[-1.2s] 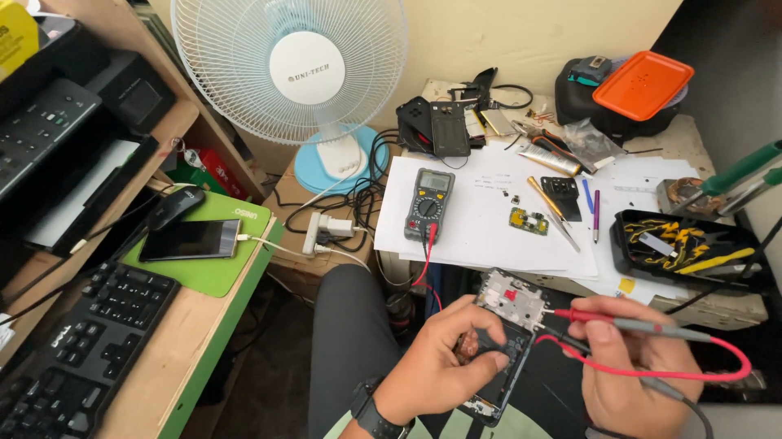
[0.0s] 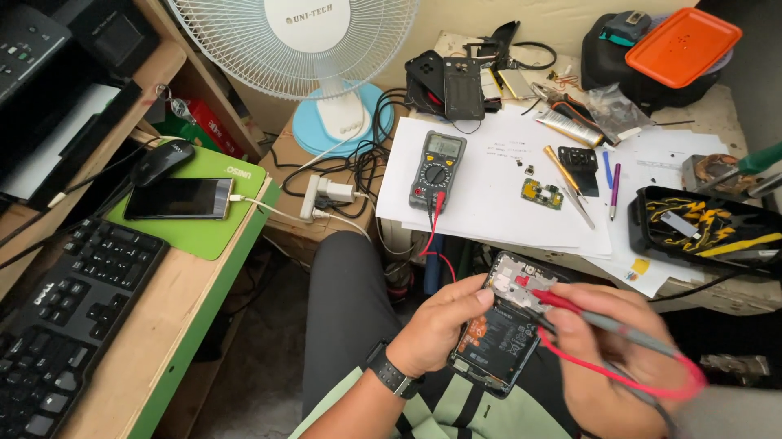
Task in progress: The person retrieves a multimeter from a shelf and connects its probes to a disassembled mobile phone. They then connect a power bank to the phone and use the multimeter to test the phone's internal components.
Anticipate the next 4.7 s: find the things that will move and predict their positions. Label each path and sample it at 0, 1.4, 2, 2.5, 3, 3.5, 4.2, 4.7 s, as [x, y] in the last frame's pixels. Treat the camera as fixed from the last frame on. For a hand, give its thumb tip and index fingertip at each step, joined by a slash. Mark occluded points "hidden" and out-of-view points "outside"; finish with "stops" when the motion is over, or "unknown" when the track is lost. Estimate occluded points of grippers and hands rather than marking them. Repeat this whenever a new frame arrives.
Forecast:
disassembled mobile phone: [503, 323] [502, 332] [497, 326] [496, 327] [499, 321] [490, 299] [498, 316] [509, 287]
red and black multimeter probes: [590, 332] [580, 316] [580, 308] [580, 312] [594, 313] [586, 310] [623, 323] [651, 340]
left hand: [489, 292]/[513, 287] [501, 311]/[519, 304] [479, 282]/[533, 298] [479, 292]/[527, 317] [482, 288]/[535, 305] [469, 275]/[517, 281] [485, 284]/[533, 294] [473, 254]/[553, 262]
right hand: [564, 305]/[561, 296] [554, 294]/[561, 286] [559, 285]/[563, 281] [560, 292]/[564, 289] [574, 287]/[584, 284] [571, 293]/[576, 285] [595, 301]/[593, 289] [625, 332]/[652, 320]

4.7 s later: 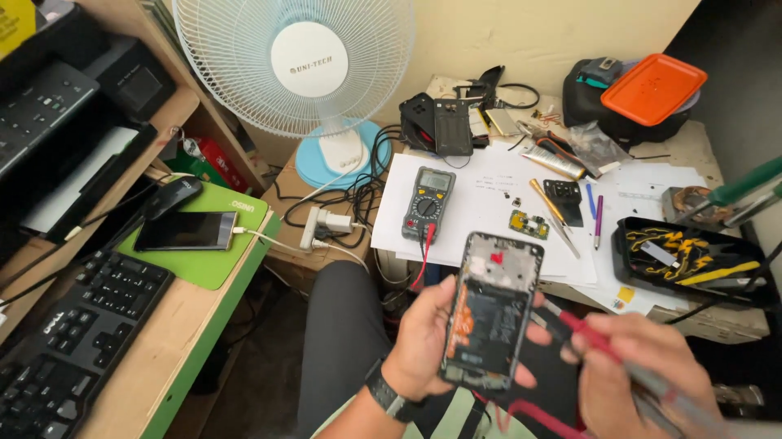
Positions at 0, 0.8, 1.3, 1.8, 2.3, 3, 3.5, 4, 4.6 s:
red and black multimeter probes: [617, 361] [554, 309] [548, 300] stops
left hand: [456, 280]/[532, 288] [461, 294]/[500, 301] [462, 289]/[497, 293] [463, 289]/[497, 296] [466, 289]/[505, 306] [468, 289]/[509, 307] [465, 286]/[507, 306] [465, 289]/[510, 302] [469, 304]/[514, 295]
right hand: [594, 354]/[616, 342] [531, 286]/[531, 283] [526, 281]/[528, 279] [526, 280]/[529, 275] [524, 280]/[527, 276] [523, 281]/[529, 277] [523, 281]/[528, 277] [524, 281]/[530, 277] [530, 280]/[536, 277]

